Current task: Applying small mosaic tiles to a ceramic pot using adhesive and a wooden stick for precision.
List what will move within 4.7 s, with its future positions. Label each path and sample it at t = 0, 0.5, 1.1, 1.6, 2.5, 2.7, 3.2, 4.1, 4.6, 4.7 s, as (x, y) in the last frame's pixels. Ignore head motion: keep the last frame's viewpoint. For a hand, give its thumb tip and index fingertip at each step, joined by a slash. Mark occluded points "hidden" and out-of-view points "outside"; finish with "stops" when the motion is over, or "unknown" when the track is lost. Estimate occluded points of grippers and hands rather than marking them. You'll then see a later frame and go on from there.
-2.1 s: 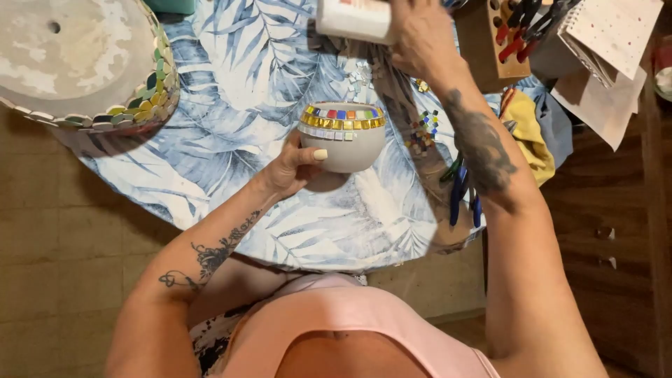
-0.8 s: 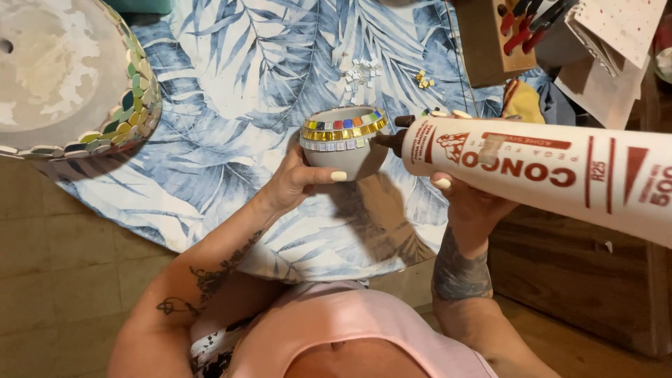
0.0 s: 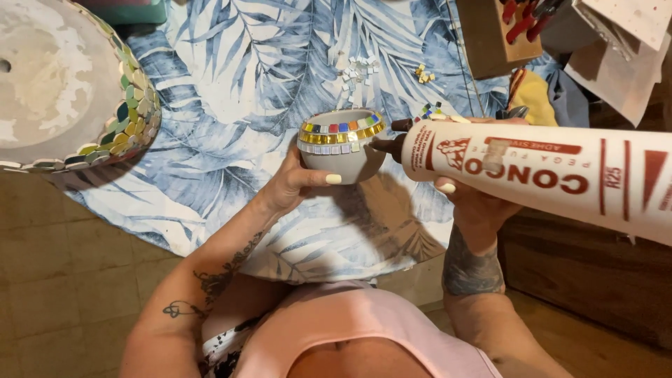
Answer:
small gray mosaic pot: (341, 147) (345, 148) (347, 151) (349, 152) (346, 151) (346, 151) (347, 150) (354, 159) stops
white adhesive tube: (541, 168) (532, 161) (547, 164) (554, 164) (547, 155) (549, 165) (559, 151) (420, 45) outside (372, 5)
left hand: (341, 180)/(346, 127) (339, 183)/(343, 130) (341, 193)/(345, 138) (339, 194)/(348, 144) (336, 188)/(347, 137) (337, 189)/(348, 142) (339, 192)/(350, 141) (344, 193)/(354, 136) (345, 192)/(356, 128) (345, 191)/(356, 125)
right hand: (414, 181)/(463, 146) (440, 187)/(497, 124) (456, 195)/(506, 137) (440, 191)/(491, 116) (522, 176)/(496, 133) (434, 185)/(478, 131) (431, 172)/(492, 130) unknown

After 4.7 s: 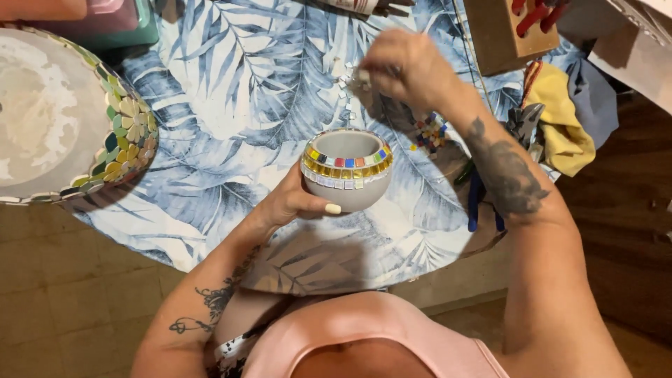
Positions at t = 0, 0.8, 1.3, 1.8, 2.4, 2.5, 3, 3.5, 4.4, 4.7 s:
small silver square tile: hidden hidden (390, 165) (370, 185) stops
left hand: (334, 208)/(347, 136) (334, 209)/(344, 144) (339, 211)/(347, 144) (344, 212)/(350, 145) (344, 212)/(352, 148) (347, 214)/(355, 149) (344, 212)/(351, 151) stops
right hand: (370, 63)/(364, 67) (353, 102)/(357, 91) (394, 167)/(400, 160) (369, 184)/(381, 179) (377, 192)/(382, 192) (378, 192)/(382, 192) (379, 190)/(381, 190) stops

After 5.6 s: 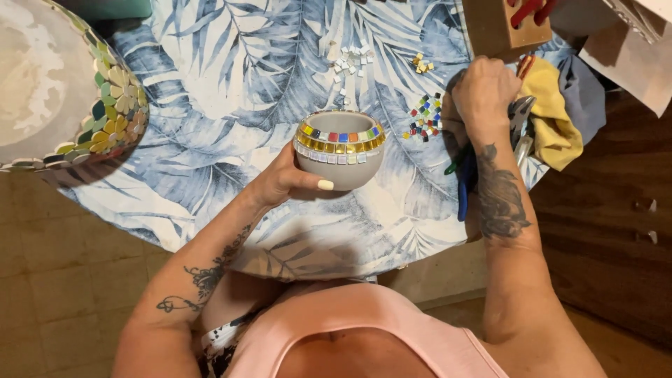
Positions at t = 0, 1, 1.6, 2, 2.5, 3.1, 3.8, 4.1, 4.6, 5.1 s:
long thin wooden stick: (467, 42) (621, 126) (537, 227) (518, 239) (513, 246) (512, 246) (513, 252) (512, 245) (516, 226) hidden
left hand: (325, 184)/(348, 130) (327, 185)/(347, 133) (334, 186)/(340, 130) (336, 186)/(338, 128) (334, 184)/(336, 124) (333, 185)/(336, 125) (336, 185)/(337, 126) (335, 184)/(336, 125) (336, 184)/(337, 126) (335, 184)/(339, 132)
right hand: (475, 79)/(477, 87) (570, 146)/(551, 127) (427, 182)/(396, 162) (401, 180)/(379, 168) (392, 174)/(373, 164) (387, 174)/(369, 163) (377, 173)/(365, 165) (380, 175)/(366, 170) (383, 173)/(367, 169) (466, 147)/(437, 142)

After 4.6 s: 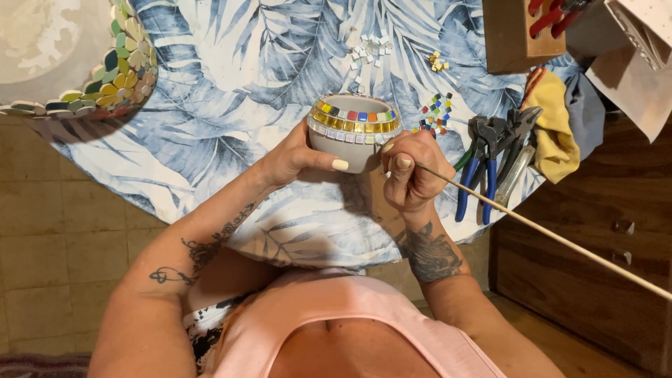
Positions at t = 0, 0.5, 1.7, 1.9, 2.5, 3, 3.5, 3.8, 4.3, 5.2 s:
small gray mosaic pot: (354, 132) (356, 134) (356, 129) (357, 129) (361, 131) (354, 130) (357, 145) (361, 136) (338, 124) (339, 120)
long thin wooden stick: (530, 223) hidden (539, 80) (539, 79) (538, 122) (470, 57) stops
small silver square tile: (370, 139) (378, 140) (379, 138) (380, 138) (381, 139) (377, 140) (373, 162) (367, 147) (338, 131) (342, 127)
left hand: (350, 167)/(356, 110) (348, 167)/(356, 116) (347, 166)/(356, 109) (347, 164)/(357, 108) (352, 170)/(363, 113) (348, 172)/(358, 110) (345, 191)/(366, 124) (367, 193)/(358, 119) (350, 168)/(336, 103) (353, 159)/(334, 93)
right hand: (404, 158)/(385, 154) (486, 142)/(457, 134) (379, 142)/(394, 139) (380, 144)/(395, 141) (480, 138)/(445, 131) (423, 134)/(429, 113) (397, 161)/(372, 139) (397, 158)/(379, 141) (405, 126)/(395, 117) (396, 69)/(395, 64)

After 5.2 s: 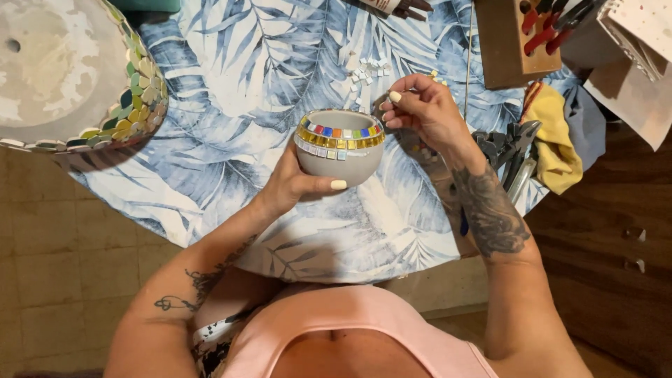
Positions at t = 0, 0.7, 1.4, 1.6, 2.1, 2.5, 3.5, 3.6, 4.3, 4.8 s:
small silver square tile: (387, 96) (354, 160) stops
right hand: (394, 95)/(393, 90) (357, 164)/(364, 153) (356, 167)/(365, 155) (354, 166)/(361, 157) (353, 165)/(361, 158) (354, 165)/(362, 157) (354, 164)/(361, 159) (354, 164)/(361, 159) (353, 164)/(360, 159) (358, 175)/(359, 168)

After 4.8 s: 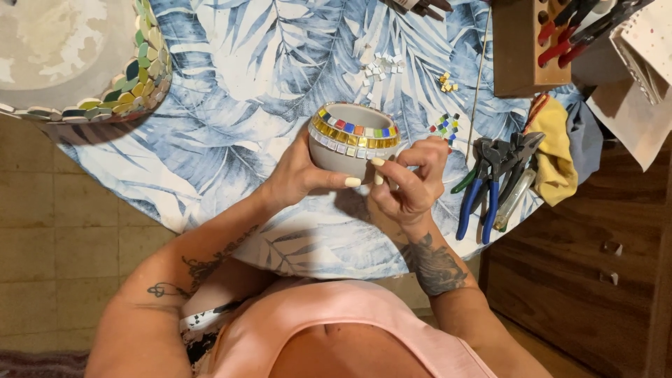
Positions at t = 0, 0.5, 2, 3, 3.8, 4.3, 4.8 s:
long thin wooden stick: (478, 84) (478, 84) (478, 84) (479, 74) (536, 273) (524, 265) (519, 270)
left hand: (377, 184)/(353, 113) (377, 183)/(353, 114) (375, 185)/(352, 116) (375, 186)/(352, 119) (382, 188)/(355, 125) (377, 188)/(348, 128) (377, 189)/(348, 124)
right hand: (376, 172)/(377, 165) (378, 169)/(376, 161) (382, 169)/(379, 160) (470, 120)/(475, 125) (432, 216)/(421, 208) (408, 196)/(407, 185) (402, 193)/(399, 183)

